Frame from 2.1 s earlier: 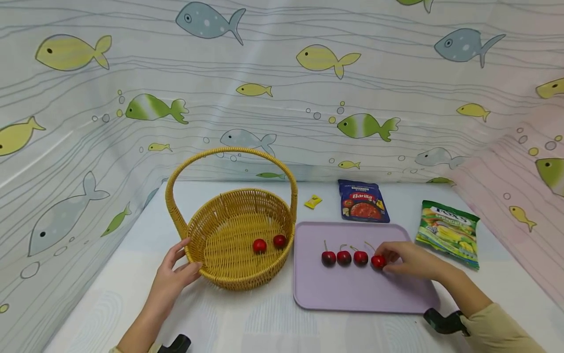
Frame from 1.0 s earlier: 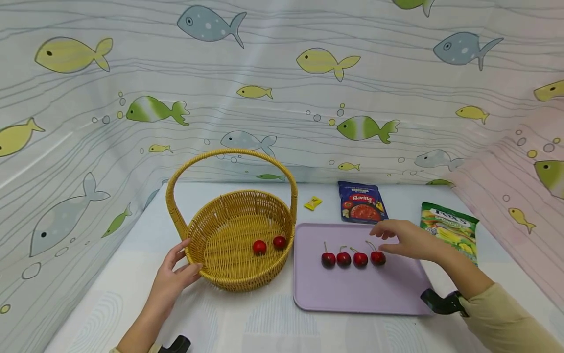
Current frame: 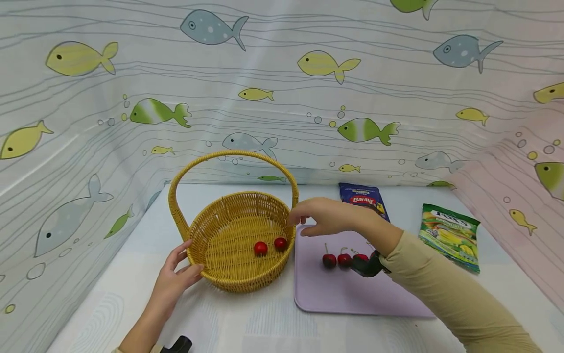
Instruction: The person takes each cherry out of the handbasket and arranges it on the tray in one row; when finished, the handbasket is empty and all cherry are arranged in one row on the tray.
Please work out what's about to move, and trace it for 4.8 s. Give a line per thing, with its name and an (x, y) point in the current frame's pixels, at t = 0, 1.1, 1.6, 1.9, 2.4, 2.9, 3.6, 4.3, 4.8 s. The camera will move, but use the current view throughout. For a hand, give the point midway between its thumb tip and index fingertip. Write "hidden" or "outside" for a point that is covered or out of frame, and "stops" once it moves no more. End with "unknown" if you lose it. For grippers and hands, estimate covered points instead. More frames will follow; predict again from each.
red cherry: (261, 249) (261, 249) (259, 248) (260, 250) (260, 251) (254, 248) (251, 235) (320, 232) (373, 249)
right hand: (290, 233) (250, 246) (253, 249) (255, 253) (253, 255) (246, 256) (240, 240) (311, 238) (369, 254)

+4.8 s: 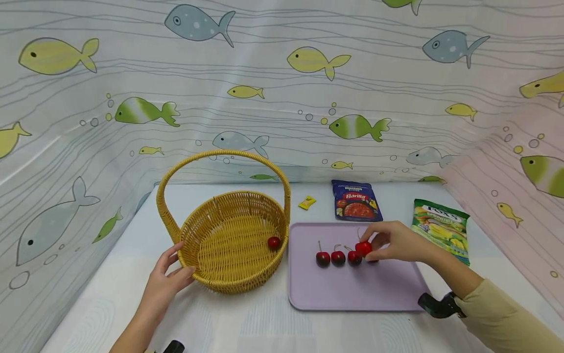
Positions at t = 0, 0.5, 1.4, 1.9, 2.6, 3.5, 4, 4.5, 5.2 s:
red cherry: (363, 249) (389, 251) (386, 255) stops
red cherry: (274, 243) (274, 243) (274, 243) (274, 243) (274, 243) (260, 249) (251, 253) (243, 265) (241, 266)
right hand: (360, 253) (386, 256) (383, 258) (386, 249) (322, 232) (254, 242) (237, 246) (230, 242) (238, 268)

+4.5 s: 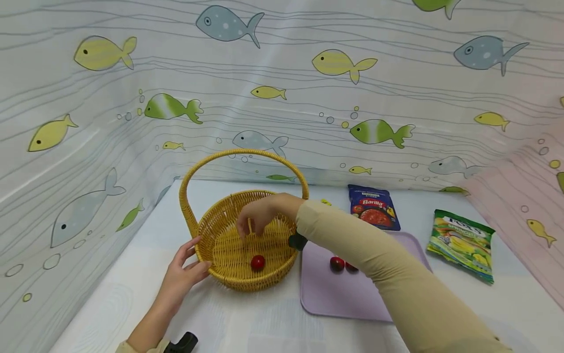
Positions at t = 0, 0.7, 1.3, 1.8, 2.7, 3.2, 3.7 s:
red cherry: (257, 263) (256, 264) (248, 250) (276, 240) (378, 246) (417, 259) (427, 267)
right hand: (246, 240) (252, 266) (244, 254) (269, 244) (372, 252) (412, 263) (423, 270)

